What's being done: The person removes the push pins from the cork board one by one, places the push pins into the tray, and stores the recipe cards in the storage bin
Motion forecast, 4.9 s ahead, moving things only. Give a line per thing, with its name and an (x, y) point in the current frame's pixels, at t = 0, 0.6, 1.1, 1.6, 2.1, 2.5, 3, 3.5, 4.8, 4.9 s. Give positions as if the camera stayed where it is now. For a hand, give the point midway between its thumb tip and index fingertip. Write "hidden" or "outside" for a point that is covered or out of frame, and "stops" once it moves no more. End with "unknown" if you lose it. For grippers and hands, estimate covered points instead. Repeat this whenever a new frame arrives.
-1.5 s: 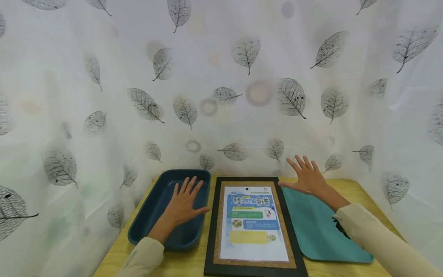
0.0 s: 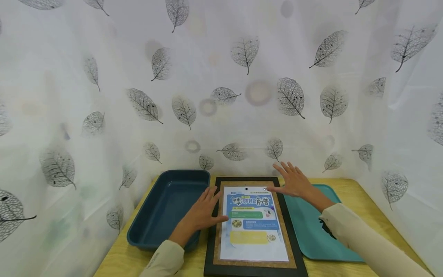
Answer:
left hand: (225, 205) (229, 208) (234, 209) (237, 211) (235, 214) unknown
right hand: (272, 177) (268, 180) (262, 181) (259, 183) (257, 185) (256, 184) (252, 187) (249, 189) stops

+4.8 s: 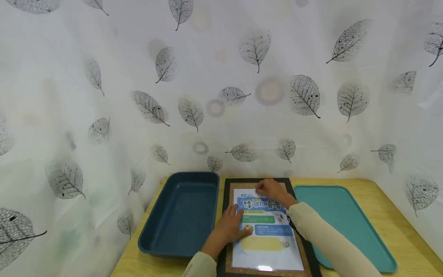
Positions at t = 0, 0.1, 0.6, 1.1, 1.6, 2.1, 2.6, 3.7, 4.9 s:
black push pin: hidden hidden hidden hidden hidden hidden hidden (285, 186) (300, 190)
right hand: (256, 191) (256, 191) (257, 192) (257, 192) (257, 192) (259, 192) (264, 191) (285, 188) (300, 193)

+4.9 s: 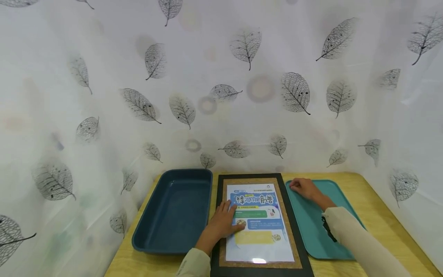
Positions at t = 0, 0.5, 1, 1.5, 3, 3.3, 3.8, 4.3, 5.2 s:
right hand: (291, 188) (290, 187) (286, 184) (280, 184) (268, 188) (267, 188) (268, 189) (268, 189) (277, 186)

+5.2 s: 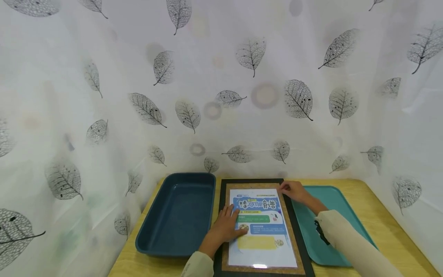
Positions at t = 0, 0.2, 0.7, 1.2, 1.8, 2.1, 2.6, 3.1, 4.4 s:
right hand: (280, 191) (284, 191) (292, 192) (295, 196) (294, 198) (294, 198) (289, 199) (280, 204) (279, 212)

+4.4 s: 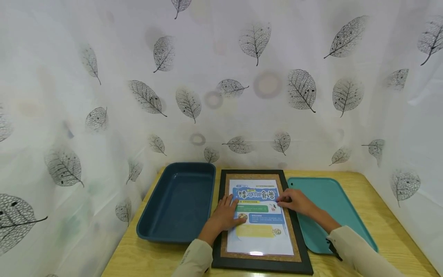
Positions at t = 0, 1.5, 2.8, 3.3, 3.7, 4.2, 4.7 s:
right hand: (277, 203) (278, 205) (281, 200) (282, 200) (286, 200) (292, 197) (295, 197)

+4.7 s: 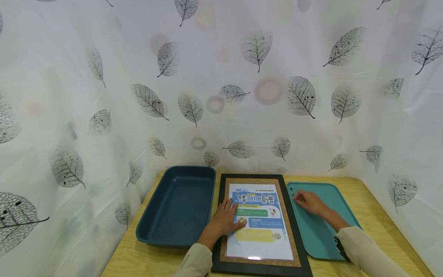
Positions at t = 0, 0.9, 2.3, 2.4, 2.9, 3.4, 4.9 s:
left hand: (241, 214) (241, 214) (241, 214) (241, 213) (234, 211) (232, 212) (227, 200)
right hand: (295, 201) (295, 202) (283, 207) stops

